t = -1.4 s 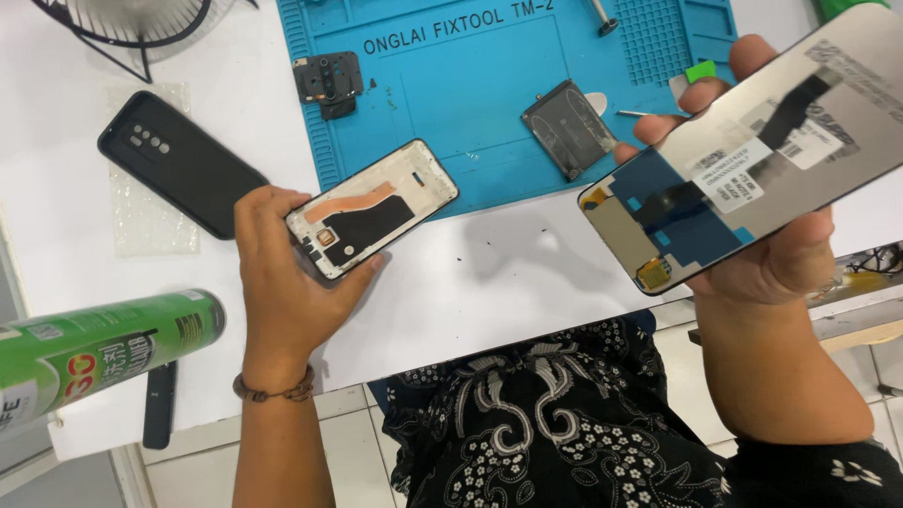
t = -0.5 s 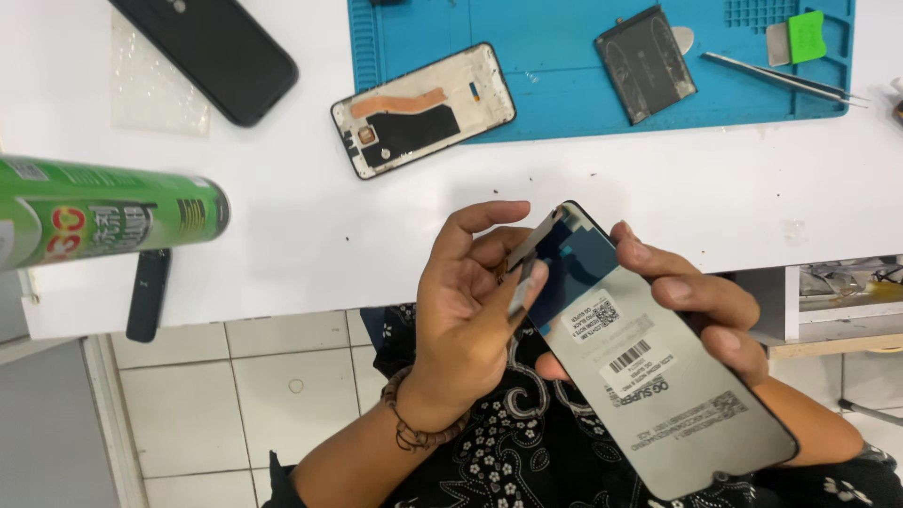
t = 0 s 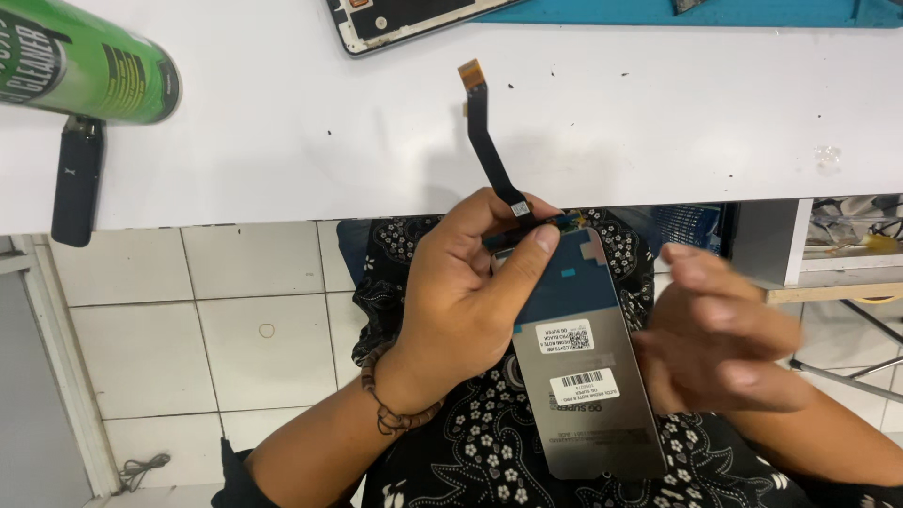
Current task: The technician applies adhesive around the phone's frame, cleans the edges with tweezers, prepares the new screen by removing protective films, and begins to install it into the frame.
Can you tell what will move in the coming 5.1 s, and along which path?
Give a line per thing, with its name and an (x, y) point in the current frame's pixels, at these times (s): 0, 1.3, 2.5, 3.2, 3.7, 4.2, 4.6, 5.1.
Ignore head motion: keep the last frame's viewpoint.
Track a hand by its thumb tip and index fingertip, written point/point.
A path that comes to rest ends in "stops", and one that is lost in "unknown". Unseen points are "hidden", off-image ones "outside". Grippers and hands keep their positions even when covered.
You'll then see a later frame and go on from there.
replacement phone screen with flex cable: (581, 353) (576, 366) (572, 365) (580, 365) (572, 367) (568, 363) (570, 363) (562, 367)
left hand: (548, 230)/(554, 215) (590, 287)/(601, 246) (577, 289)/(589, 238) (555, 305)/(576, 234) (558, 312)/(572, 234) (557, 308)/(571, 235) (553, 303)/(569, 233) (541, 310)/(572, 230)
right hand: (667, 360)/(735, 371) (740, 339)/(668, 237) (735, 299)/(652, 238) (632, 278)/(637, 236) (607, 282)/(632, 295) (584, 242)/(687, 281) (603, 247)/(670, 269) (689, 340)/(697, 273)

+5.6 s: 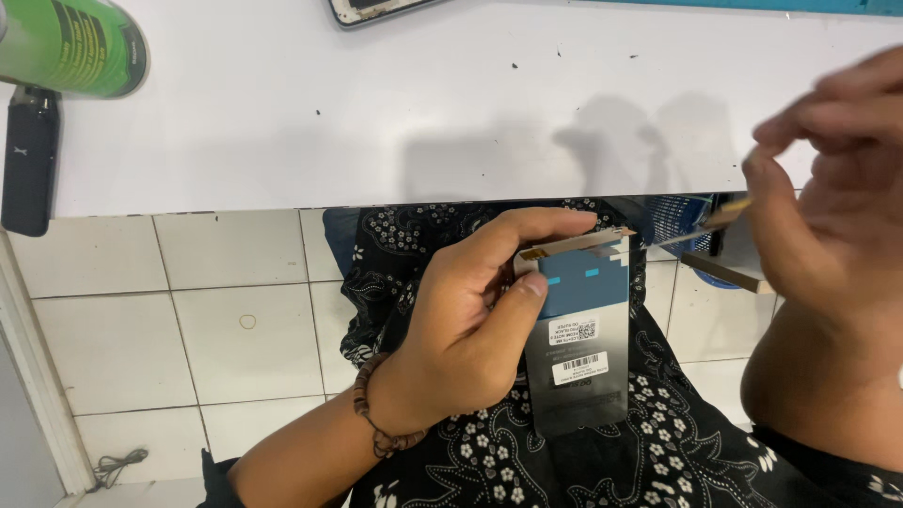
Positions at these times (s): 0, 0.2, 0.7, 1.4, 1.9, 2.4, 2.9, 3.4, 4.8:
small blue protective film piece: (628, 181) (650, 152) (774, 163) (674, 100) stops
left hand: (541, 274)/(584, 224) (583, 260)/(603, 230) (601, 248)/(626, 218) (604, 247)/(631, 218) (600, 260)/(626, 226) (599, 264)/(626, 226) (601, 262)/(628, 228) stops
right hand: (751, 157)/(802, 131) (679, 155)/(667, 131) (791, 128)/(790, 90) (725, 276)/(747, 268) (735, 355)/(761, 260) (703, 333)/(735, 301) (705, 347)/(755, 255) (762, 354)/(785, 236) (728, 326)/(755, 289)

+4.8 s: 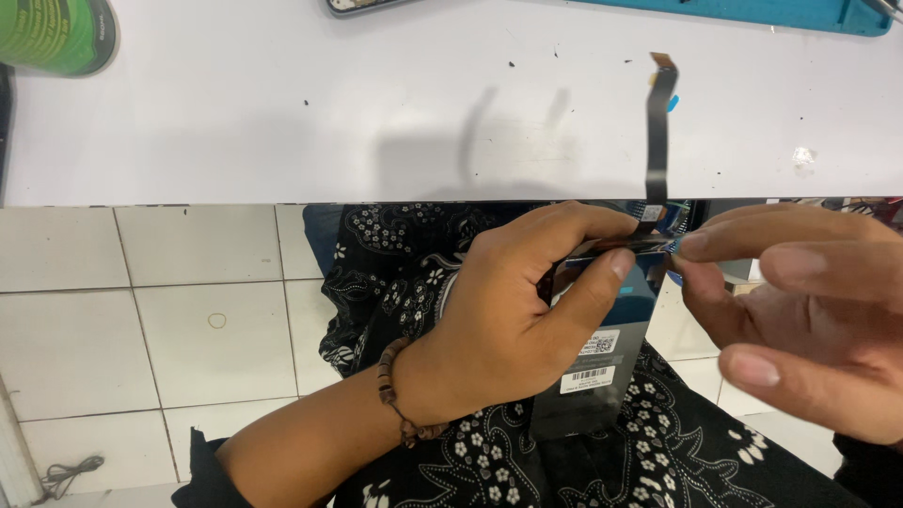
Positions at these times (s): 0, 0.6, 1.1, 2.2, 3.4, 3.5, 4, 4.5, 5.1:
replacement phone screen with flex cable: (593, 346) (601, 344) (623, 352) (626, 342) (634, 334) (635, 334) (635, 336) (633, 337) (650, 331)
left hand: (622, 258)/(641, 228) (615, 265)/(643, 239) (610, 297)/(654, 252) (638, 310)/(668, 240) (668, 258)/(667, 279) (670, 255)/(667, 283) (666, 269)/(669, 277) (663, 277)/(668, 277) (670, 274)/(672, 273)
right hand: (731, 325)/(769, 289) (804, 118)/(850, 59) (748, 302)/(666, 285) (635, 358)/(626, 371) (639, 369)/(636, 370) (639, 369)/(638, 372) (635, 368)/(633, 369) (634, 368)/(630, 368) (699, 347)/(706, 351)

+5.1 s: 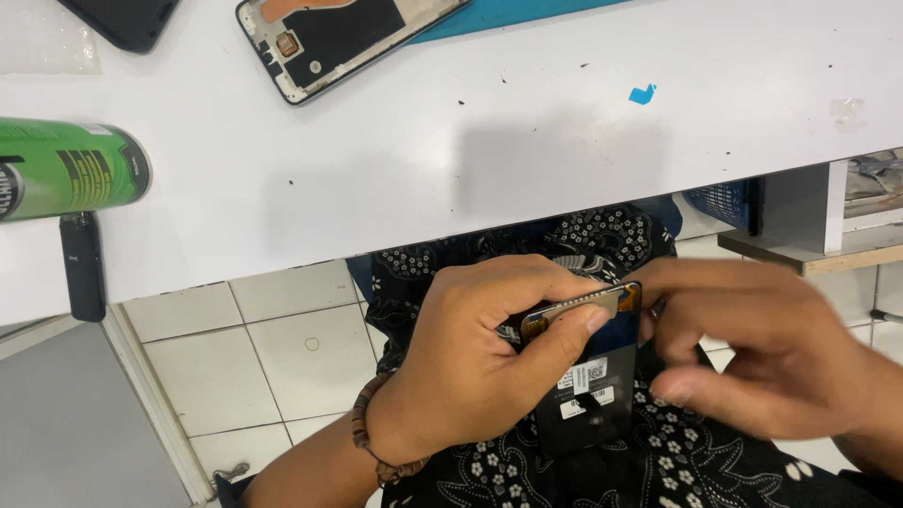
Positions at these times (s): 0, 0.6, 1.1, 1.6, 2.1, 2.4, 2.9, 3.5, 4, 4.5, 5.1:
replacement phone screen with flex cable: (586, 367) (576, 362) (576, 366) (565, 357) (571, 352) (569, 350) (567, 349) (567, 329) (662, 250) (800, 55) outside
phone frame with copper strip: (350, 28) (350, 28) (350, 28) (350, 28) (350, 28) (350, 28) (350, 28) (350, 28) (350, 28) (350, 28) (344, 6)
tiny blue film tab: hidden hidden hidden (834, 65) hidden hidden hidden outside hidden hidden hidden
left hand: (598, 307)/(611, 301) (564, 297)/(577, 297) (547, 298)/(566, 301) (510, 289)/(525, 292) (515, 284)/(528, 286) (513, 281)/(526, 283) (513, 280)/(525, 276) (497, 261)/(509, 253) (486, 170)/(511, 171) (425, 146)/(429, 80) (317, 105)/outside
right hand: (656, 375)/(686, 373) (622, 299)/(648, 256) (678, 236)/(666, 203) (813, 86)/outside (837, 48)/outside (868, 18)/outside outside outside (659, 295)/(779, 102) (832, 197)/outside (767, 130)/outside

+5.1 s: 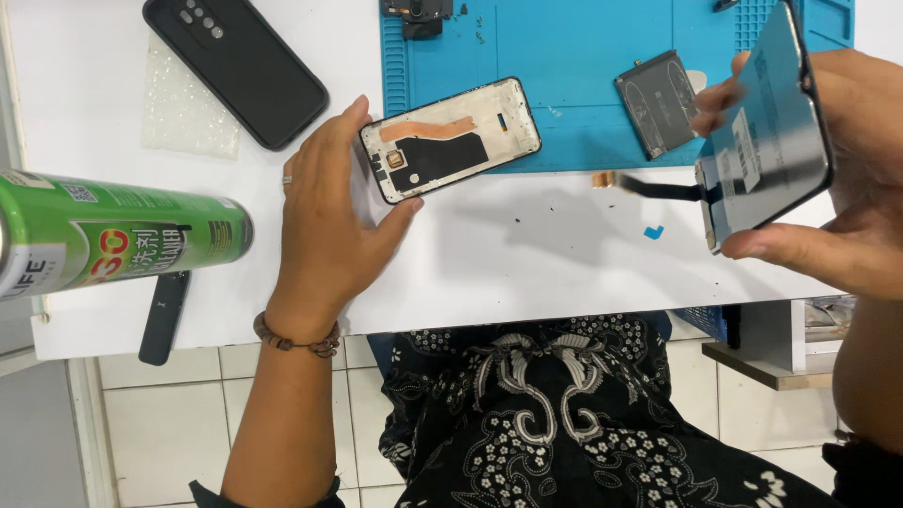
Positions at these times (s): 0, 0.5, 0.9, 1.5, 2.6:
replacement phone screen with flex cable: (762, 134) (747, 125) (783, 113) (664, 121) (752, 127)
phone frame with copper strip: (450, 140) (493, 86) (508, 76) (462, 89) hidden
left hand: (414, 198)/(362, 106) (504, 135)/(432, 12) (520, 124)/outside (435, 140)/(430, 2) unknown
right hand: (730, 257)/(735, 86) (724, 223)/(747, 58) (761, 200)/(800, 48) (682, 246)/(692, 68) (755, 89)/(737, 39)

